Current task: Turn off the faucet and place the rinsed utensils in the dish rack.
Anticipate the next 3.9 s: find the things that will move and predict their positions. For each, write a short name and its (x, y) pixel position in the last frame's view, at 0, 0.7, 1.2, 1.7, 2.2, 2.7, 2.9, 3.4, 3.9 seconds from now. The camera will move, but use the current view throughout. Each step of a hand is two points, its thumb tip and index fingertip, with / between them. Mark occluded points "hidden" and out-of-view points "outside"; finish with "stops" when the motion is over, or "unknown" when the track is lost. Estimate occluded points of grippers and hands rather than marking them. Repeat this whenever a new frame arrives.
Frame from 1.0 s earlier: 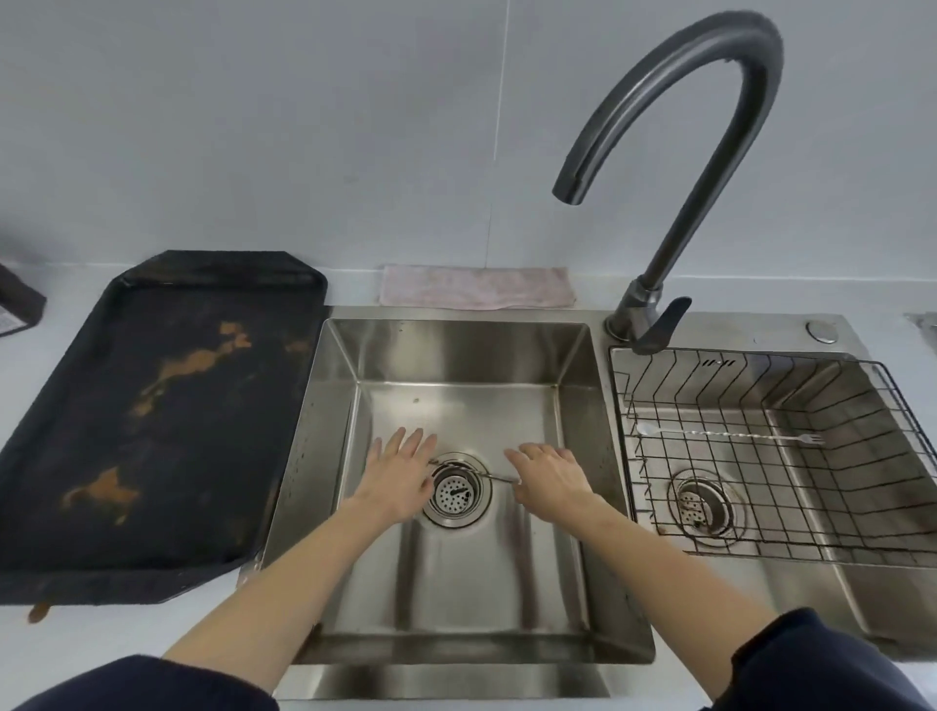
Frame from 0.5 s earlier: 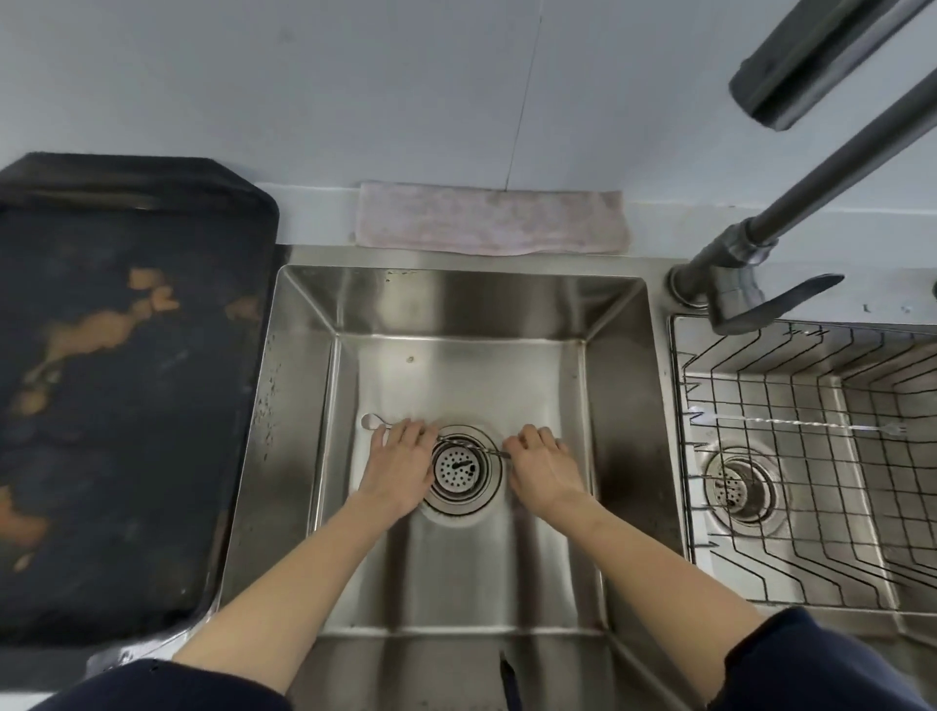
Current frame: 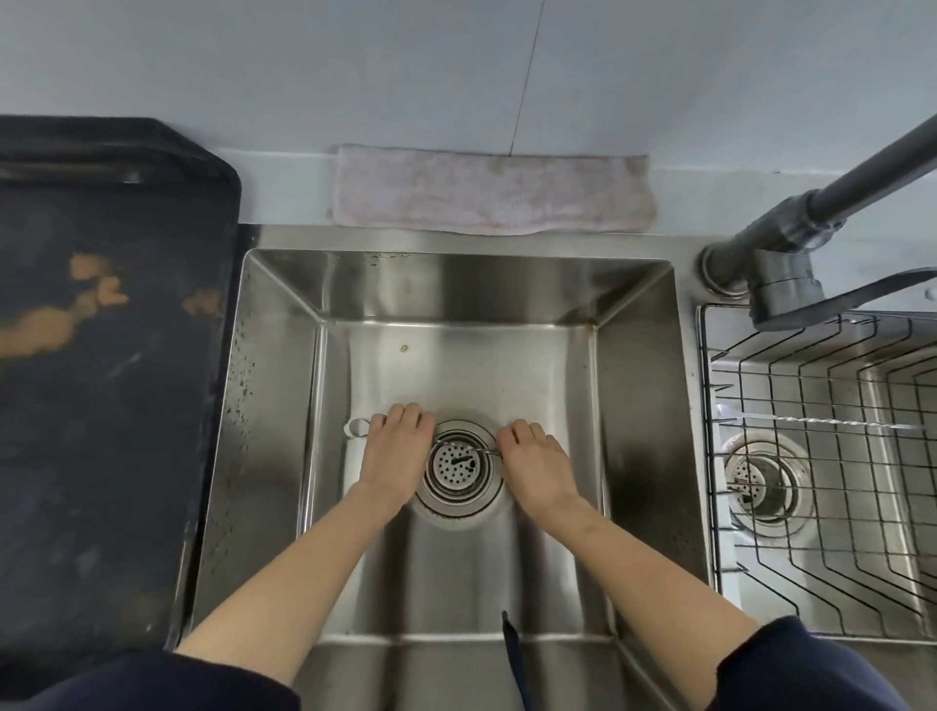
long twisted metal bar spoon: (460, 446) (473, 456) (533, 496) (690, 539) (893, 531) (891, 498) (861, 501) (832, 496) (844, 503)
left hand: (419, 434)/(427, 416) (421, 489)/(422, 478) (480, 507)/(476, 478) (665, 560)/(645, 526) (864, 547)/(843, 512) (861, 499)/(845, 481) (824, 497)/(809, 484) (796, 495)/(784, 484) (809, 498)/(794, 483)
right hand: (521, 453)/(504, 432) (553, 463)/(530, 442) (636, 503)/(608, 471) (827, 557)/(785, 519) outside outside outside/(932, 494) (936, 504)/(895, 488) (934, 505)/(904, 482)

